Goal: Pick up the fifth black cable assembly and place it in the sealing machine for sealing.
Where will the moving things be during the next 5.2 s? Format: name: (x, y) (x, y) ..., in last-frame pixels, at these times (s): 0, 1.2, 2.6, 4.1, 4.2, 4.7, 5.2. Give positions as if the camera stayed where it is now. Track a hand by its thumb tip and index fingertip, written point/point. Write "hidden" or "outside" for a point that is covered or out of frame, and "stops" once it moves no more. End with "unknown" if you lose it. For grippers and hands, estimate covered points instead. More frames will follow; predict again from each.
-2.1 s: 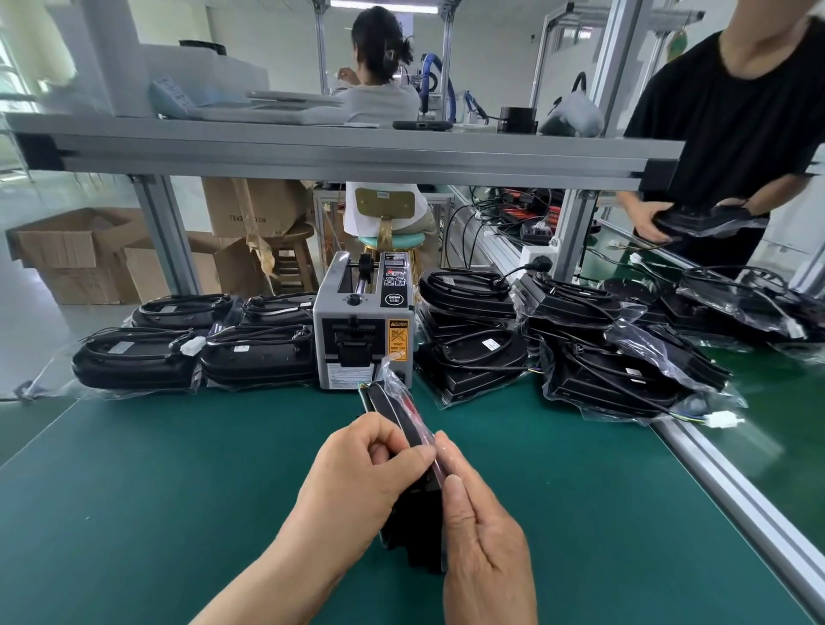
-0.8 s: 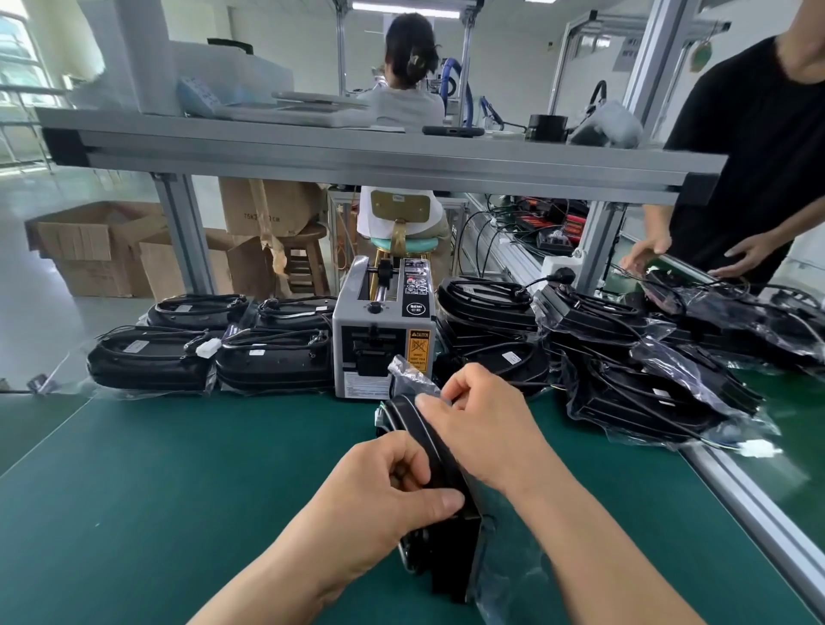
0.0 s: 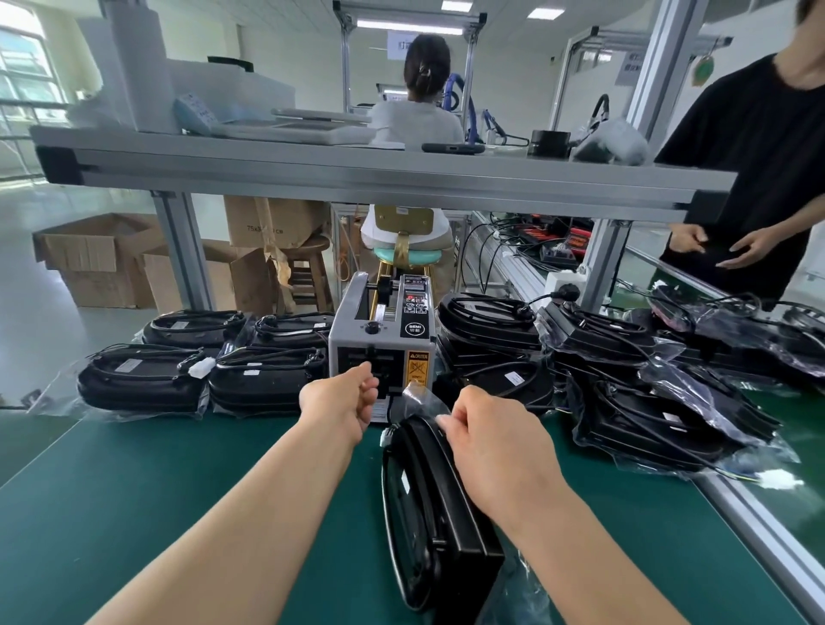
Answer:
black cable assembly in clear plastic: (438, 513) (425, 525) (425, 526) hidden hidden (251, 406) (222, 285)
left hand: (371, 366)/(373, 379) (422, 424)/(410, 441) (437, 420)/(414, 409) unknown
right hand: (440, 405)/(456, 423) (426, 413)/(432, 430) (438, 413)/(444, 433) unknown

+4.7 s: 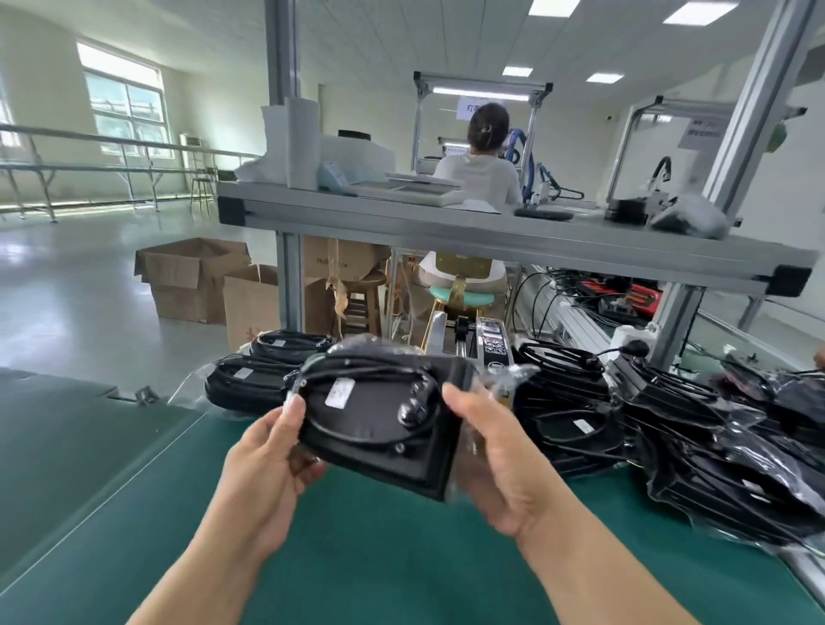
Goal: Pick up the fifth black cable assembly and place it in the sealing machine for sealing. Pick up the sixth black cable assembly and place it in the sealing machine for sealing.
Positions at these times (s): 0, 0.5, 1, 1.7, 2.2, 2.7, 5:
black cable assembly in clear plastic: (382, 417) (337, 315) (369, 324) (379, 345) stops
black cable assembly in clear plastic: (771, 466) (771, 466) (771, 466) (771, 466) (771, 466) (771, 466) (499, 540)
left hand: (304, 400)/(319, 403) (286, 313)/(282, 327) (338, 313)/(312, 317) (352, 334)/(314, 327) (471, 469)/(457, 448) (695, 464)/(685, 443) (534, 526)/(539, 493)
right hand: (437, 391)/(414, 383) (333, 327)/(333, 340) (366, 325)/(371, 343) (374, 355)/(367, 360) (484, 492)/(479, 492) (798, 466)/(776, 483) (546, 561)/(549, 488)

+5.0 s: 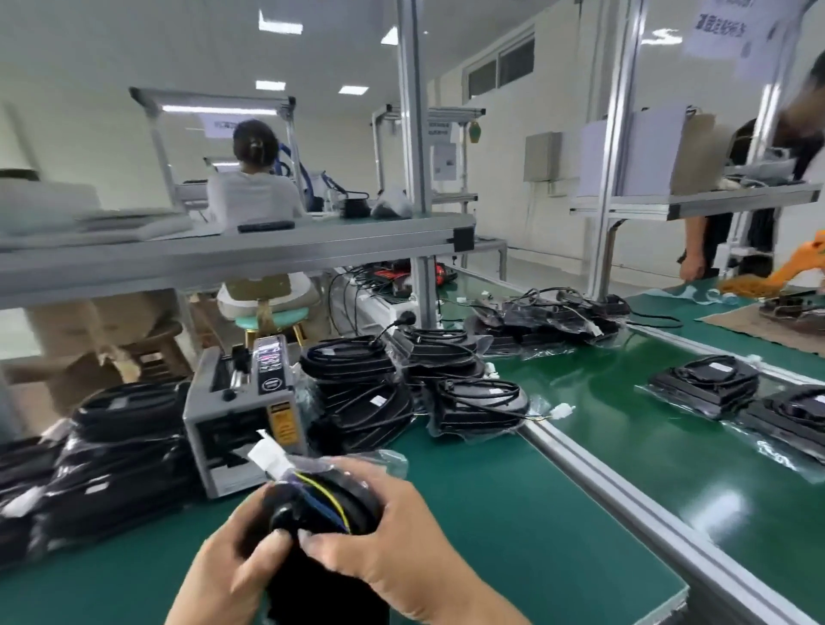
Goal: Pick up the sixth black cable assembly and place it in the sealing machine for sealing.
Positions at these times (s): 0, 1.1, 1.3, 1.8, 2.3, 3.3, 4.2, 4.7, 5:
black cable assembly in clear plastic: (325, 541) (368, 542) (372, 537) (376, 528) (369, 519) (347, 519) (342, 522) stops
left hand: (306, 519)/(304, 487) (259, 395)/(270, 386) (320, 487)/(321, 468) (240, 452)/(253, 466) (240, 432)/(236, 441) (317, 443)/(309, 464) (316, 450)/(305, 468) (314, 455)/(300, 474) (314, 455)/(300, 472)
right hand: (312, 545)/(306, 478) (328, 552)/(319, 478) (321, 551)/(324, 466) (319, 529)/(335, 456) (316, 515)/(333, 443) (295, 523)/(300, 451) (287, 530)/(293, 462) stops

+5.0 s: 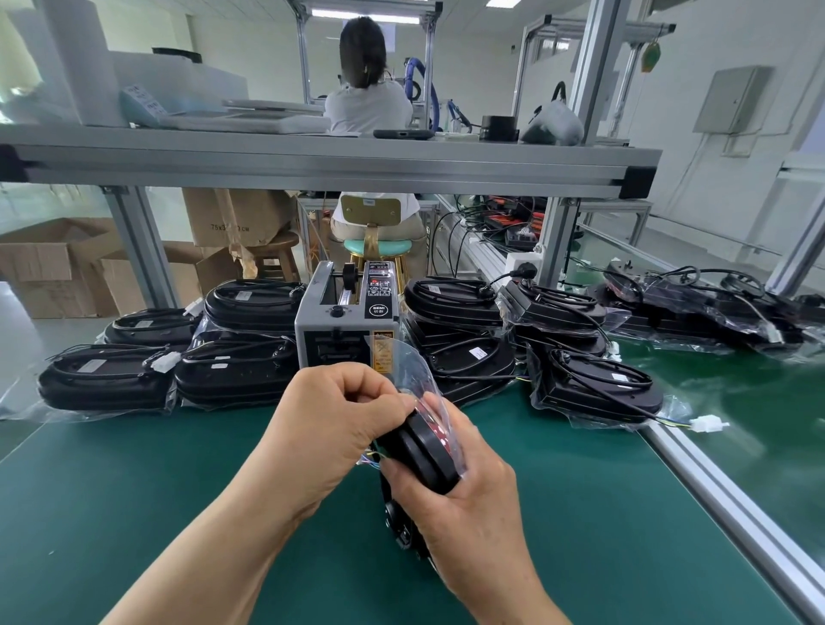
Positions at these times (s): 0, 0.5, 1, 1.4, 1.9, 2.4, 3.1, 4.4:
black cable assembly in clear plastic: (418, 466) (420, 466) (420, 465) (420, 466) (418, 467) (414, 465) (410, 463) (431, 490)
left hand: (417, 400)/(400, 415) (422, 394)/(405, 414) (416, 396)/(401, 414) (424, 397)/(405, 411) (414, 402)/(401, 419) (415, 412)/(390, 396) (404, 403)/(382, 398) (457, 600)/(425, 538)
right hand: (377, 467)/(395, 409) (378, 471)/(397, 401) (378, 471)/(400, 401) (378, 468)/(398, 399) (377, 473)/(400, 403) (373, 475)/(389, 408) (373, 481)/(387, 410) (478, 516)/(462, 470)

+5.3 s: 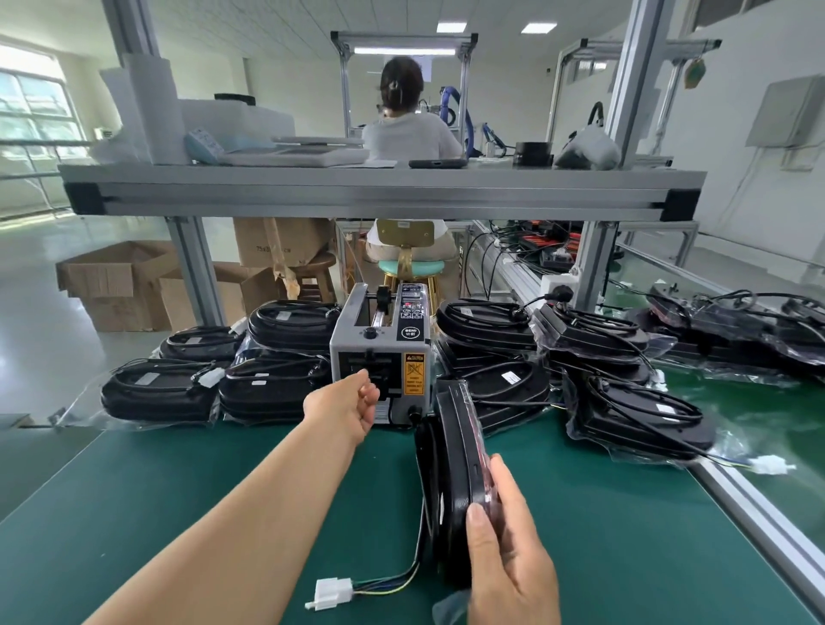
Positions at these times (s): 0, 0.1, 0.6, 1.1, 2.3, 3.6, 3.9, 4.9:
black cable assembly in clear plastic: (455, 479) (455, 478) (454, 484) (453, 493) (448, 489) (453, 494) (440, 508) (440, 508)
left hand: (369, 375)/(367, 379) (375, 371)/(369, 375) (403, 400)/(397, 408) (463, 463)/(453, 472) (465, 443)/(446, 447) (464, 481)/(444, 457) (455, 525)/(437, 492) (387, 381)/(397, 394)
right hand: (462, 513)/(485, 453) (459, 514)/(479, 453) (465, 517)/(477, 457) (462, 517)/(473, 454) (462, 517)/(473, 455) (430, 409)/(435, 425) (442, 416)/(438, 446) (419, 439)/(414, 445)

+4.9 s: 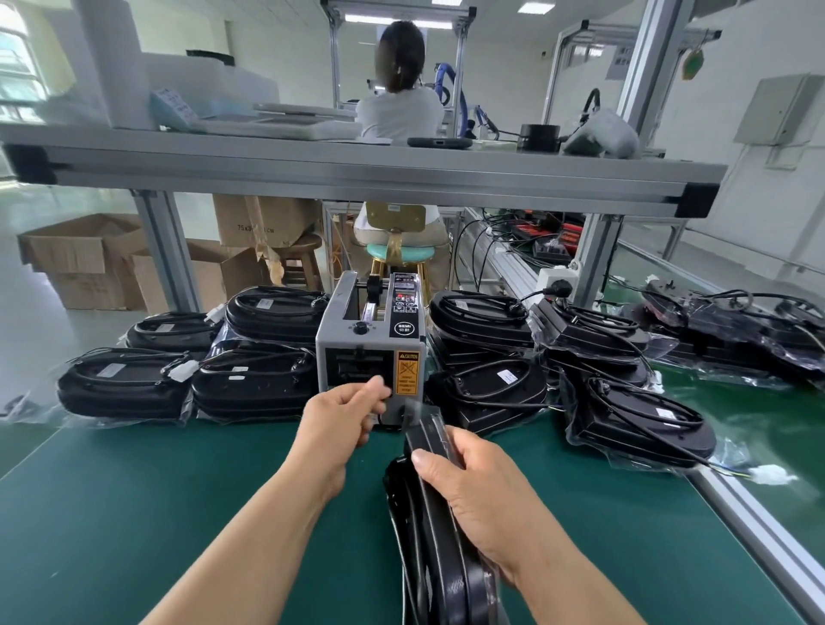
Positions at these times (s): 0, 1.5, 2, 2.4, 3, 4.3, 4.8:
black cable assembly in clear plastic: (438, 528) (438, 542) (439, 542) (437, 543) (437, 545) (446, 474) (464, 516)
left hand: (380, 382)/(390, 396) (432, 417)/(417, 424) (430, 416)/(416, 421) (432, 422)/(417, 426) (433, 423)/(419, 429) (411, 448)/(421, 446) (445, 488)/(454, 494)
right hand: (416, 451)/(410, 456) (413, 453)/(422, 460) (413, 452)/(418, 459) (411, 452)/(418, 458) (411, 453)/(420, 455) (418, 501)/(442, 420) (455, 490)/(473, 467)

